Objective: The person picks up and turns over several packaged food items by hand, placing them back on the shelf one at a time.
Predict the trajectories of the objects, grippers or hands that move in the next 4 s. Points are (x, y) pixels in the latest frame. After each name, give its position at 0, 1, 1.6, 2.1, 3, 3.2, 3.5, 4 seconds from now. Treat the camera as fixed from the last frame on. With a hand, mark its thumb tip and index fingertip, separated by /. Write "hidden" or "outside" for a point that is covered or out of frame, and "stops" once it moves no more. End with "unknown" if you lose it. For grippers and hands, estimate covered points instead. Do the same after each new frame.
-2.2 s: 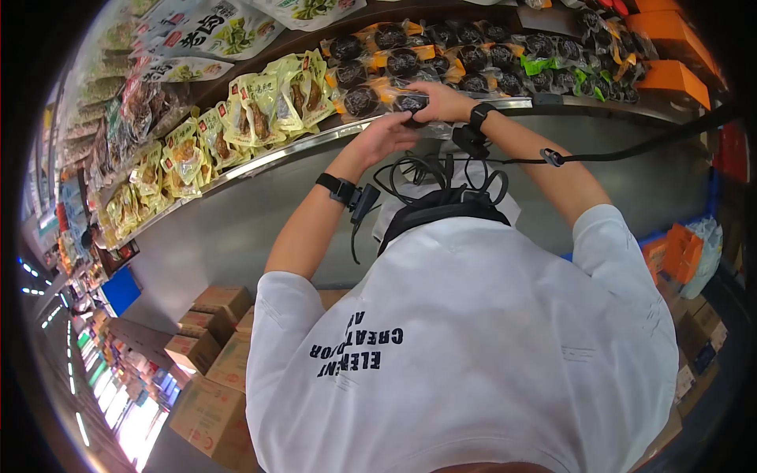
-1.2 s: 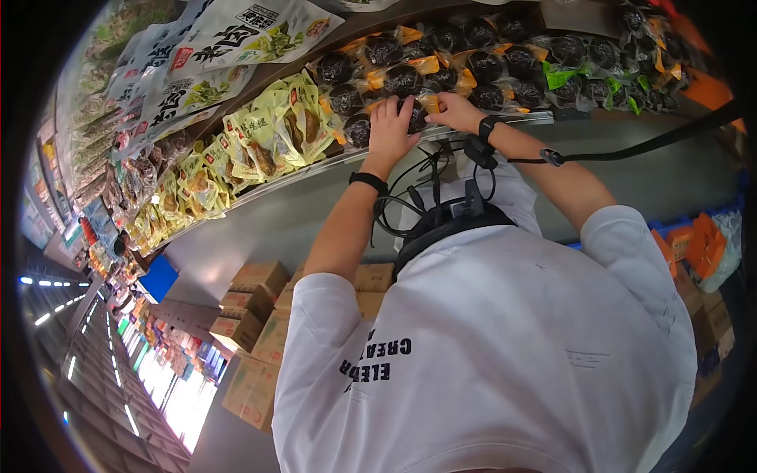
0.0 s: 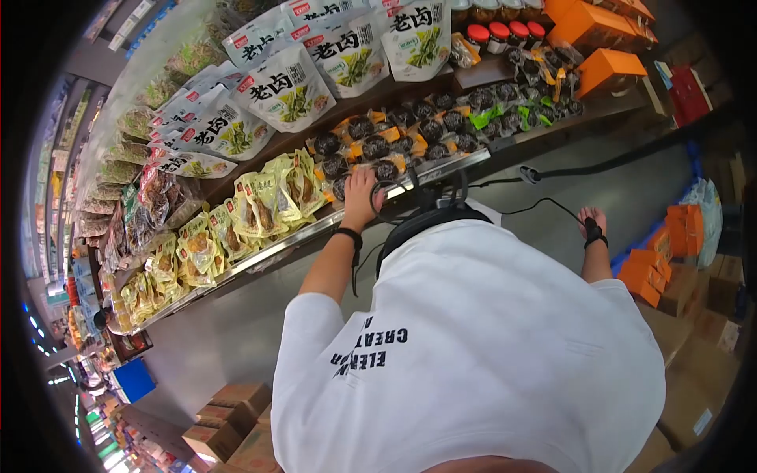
dark round food in clear and orange packet: (530, 71) (521, 52) (532, 65) (469, 97) (430, 137) (429, 139) (402, 118) (391, 115)
left hand: (381, 191)/(372, 170) (380, 210)/(361, 206) (371, 215)/(352, 209) (453, 134)/(447, 87) (441, 145)/(426, 120) (440, 144)/(426, 120) (411, 123)/(401, 101) (399, 120)/(395, 98)
right hand: (596, 207)/(591, 208) (523, 51)/(520, 58) (545, 72)/(535, 68) (470, 71)/(451, 74) (439, 137)/(426, 135) (442, 136)/(436, 138) (495, 120)/(492, 121) (534, 215)/(537, 217)

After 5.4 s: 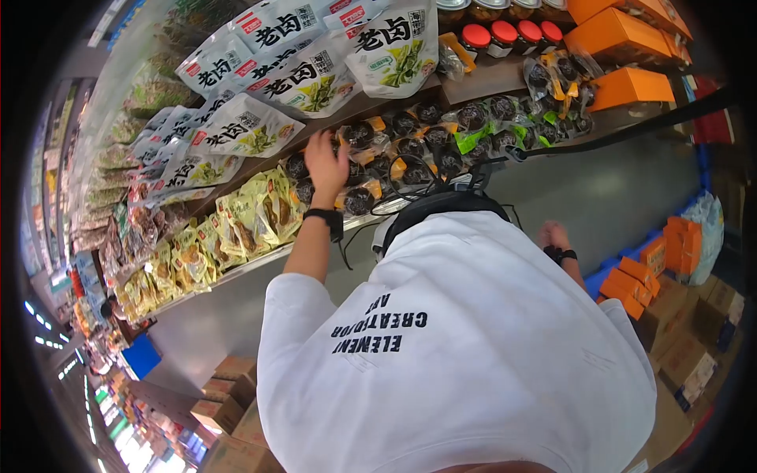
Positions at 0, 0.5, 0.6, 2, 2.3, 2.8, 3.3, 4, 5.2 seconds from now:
dark round food in clear and orange packet: (329, 144) (359, 133) stops
dark round food in clear and orange packet: hidden (547, 105) (548, 102) (373, 210) (366, 243) (392, 212) (395, 173) (376, 157) (382, 157)
left hand: (343, 147)/(329, 132) (336, 261)/(322, 260) (345, 270)/(332, 270) (350, 227)/(335, 204) (374, 276)/(343, 236) (395, 237)/(384, 192) (400, 189)/(394, 157) (369, 171)/(370, 141) (394, 168)/(396, 151)
right hand: (543, 224)/(543, 227) (566, 111)/(561, 109) (560, 99)/(555, 101) (392, 200)/(395, 203) (387, 233)/(393, 235) (405, 205)/(398, 204) (400, 174)/(392, 156) (384, 161)/(388, 144) (551, 130)/(548, 126)

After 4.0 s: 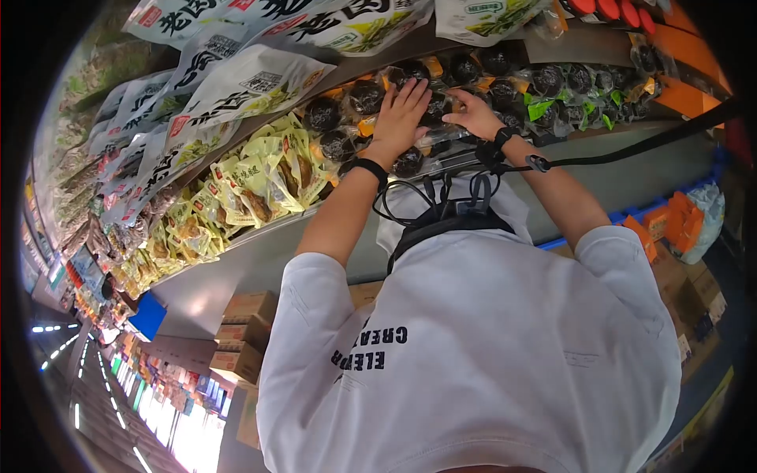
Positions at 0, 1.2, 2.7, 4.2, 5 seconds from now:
dark round food in clear and orange packet: (623, 59) (623, 59) (524, 161) (483, 232) (485, 165)
left hand: (425, 130)/(431, 94) (462, 134)/(467, 115) (535, 251)/(542, 229) (500, 273)/(492, 224) (500, 185)/(479, 154)
right hand: (444, 120)/(446, 94) (623, 121)/(618, 113) (595, 222)/(576, 210) (494, 265)/(480, 237) (496, 170)/(488, 143)

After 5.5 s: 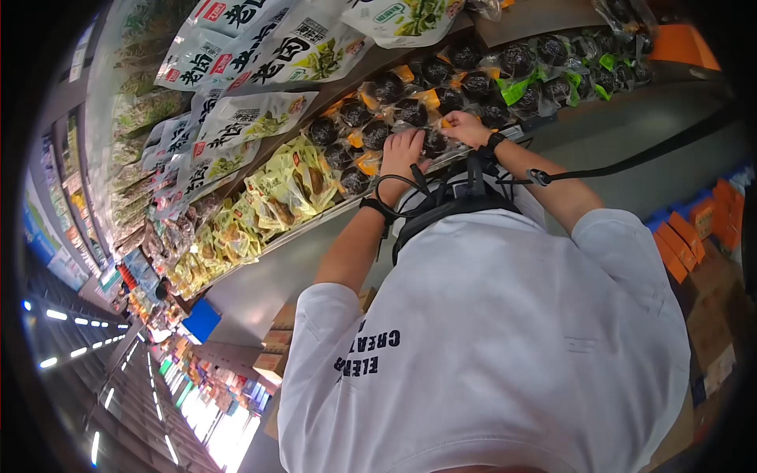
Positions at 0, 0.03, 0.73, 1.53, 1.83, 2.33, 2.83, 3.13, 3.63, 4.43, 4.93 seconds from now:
dark round food in clear and orange packet: (618, 10) (618, 10) (618, 10) (618, 10) (612, 7) (613, 19) (498, 90) (471, 172) (478, 185) (432, 70) (437, 67)
left hand: (429, 163)/(425, 131) (428, 163)/(423, 131) (427, 165)/(428, 140) (445, 155)/(433, 139) (435, 180)/(417, 172) (416, 205)/(399, 201) (520, 155)/(497, 94) (489, 196)/(458, 157) (488, 221)/(478, 176) (449, 88)/(443, 53) (454, 80)/(448, 50)
right hand: (437, 131)/(438, 123) (438, 129)/(439, 122) (458, 139)/(465, 132) (633, 35)/(627, 39) (610, 23)/(607, 19) (634, 35)/(632, 33) (542, 90)/(549, 94) (488, 172)/(500, 168) (496, 201)/(481, 177) (591, 114)/(583, 113) (595, 120)/(589, 119)

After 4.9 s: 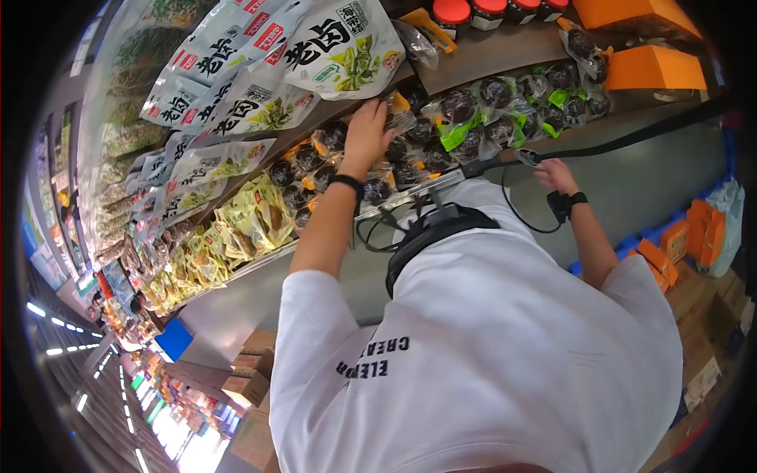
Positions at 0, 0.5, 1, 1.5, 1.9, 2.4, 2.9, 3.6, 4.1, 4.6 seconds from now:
dark round food in clear and orange packet: (580, 43) (580, 43) (580, 43) (580, 43) (580, 43) (566, 44) (548, 85) (416, 178) (397, 145) (389, 148)
left hand: (391, 130)/(386, 102) (363, 294)/(347, 293) (446, 327)/(445, 329) (427, 320)/(423, 320) (431, 314)/(428, 312) (437, 294)/(436, 296) (499, 134)/(474, 97) (431, 194)/(404, 155) (403, 162)/(396, 126) (404, 158)/(398, 125)
right hand: (541, 158)/(537, 158) (582, 120)/(575, 117) (598, 112)/(583, 110) (604, 92)/(590, 89) (592, 67)/(573, 69) (576, 53)/(567, 52) (574, 92)/(568, 107) (459, 147)/(448, 145) (611, 167)/(604, 156) (577, 249)/(575, 245)

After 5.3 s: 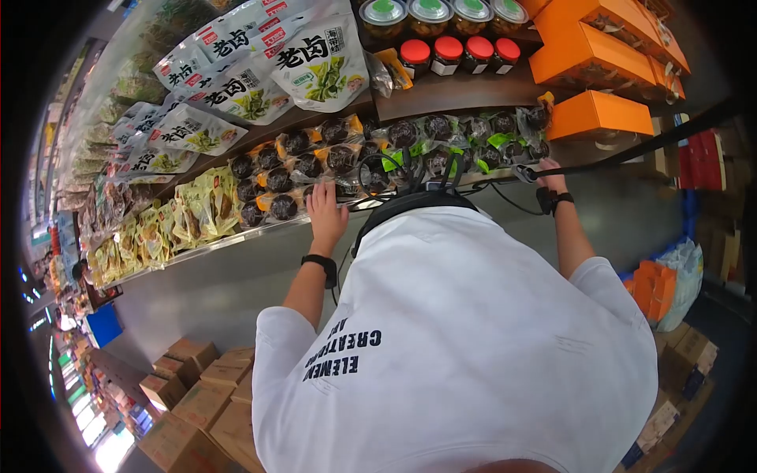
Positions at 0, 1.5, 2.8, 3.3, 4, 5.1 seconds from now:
dark round food in clear and orange packet: (538, 117) (502, 102) (454, 144) (382, 125) (350, 184) (350, 181)
left hand: (344, 206)/(331, 185) (346, 215)/(338, 199) (345, 175)/(344, 147) (361, 160)/(389, 144) (347, 202)/(351, 168) (352, 197)/(357, 170)
right hand: (540, 159)/(540, 161) (530, 86)/(522, 85) (489, 121)/(481, 121) (380, 100)/(384, 112) (370, 118)/(371, 120) (510, 263)/(511, 268)

